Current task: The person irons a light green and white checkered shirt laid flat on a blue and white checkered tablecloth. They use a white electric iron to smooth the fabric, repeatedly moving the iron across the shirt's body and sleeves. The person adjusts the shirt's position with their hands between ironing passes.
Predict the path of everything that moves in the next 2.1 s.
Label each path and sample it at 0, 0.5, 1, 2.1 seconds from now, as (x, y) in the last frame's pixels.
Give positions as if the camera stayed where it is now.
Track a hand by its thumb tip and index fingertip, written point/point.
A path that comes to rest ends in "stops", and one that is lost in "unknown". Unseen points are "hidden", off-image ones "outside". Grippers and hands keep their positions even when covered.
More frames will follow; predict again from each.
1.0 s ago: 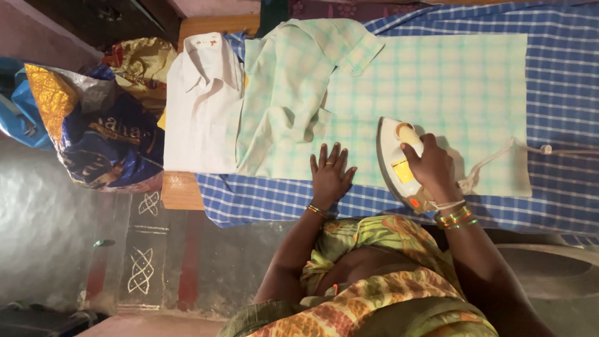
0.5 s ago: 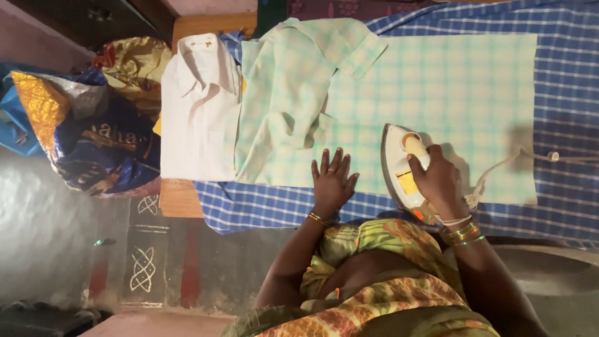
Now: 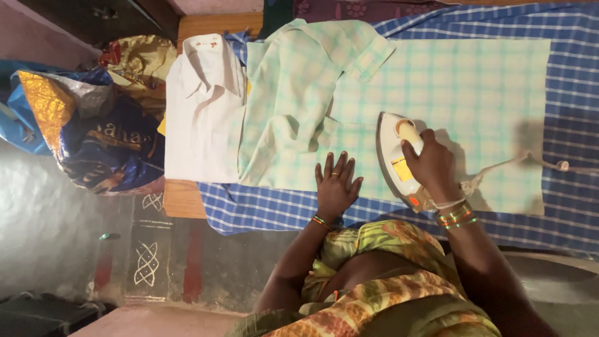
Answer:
white electric iron: (402, 162) (394, 144) (423, 172) (434, 161)
left hand: (360, 178)/(351, 159) (359, 180)/(351, 161) (358, 181)/(350, 162) (422, 264)/(435, 277)
right hand: (404, 143)/(420, 137) (391, 123)/(409, 115) (426, 153)/(443, 137) (439, 138)/(458, 133)

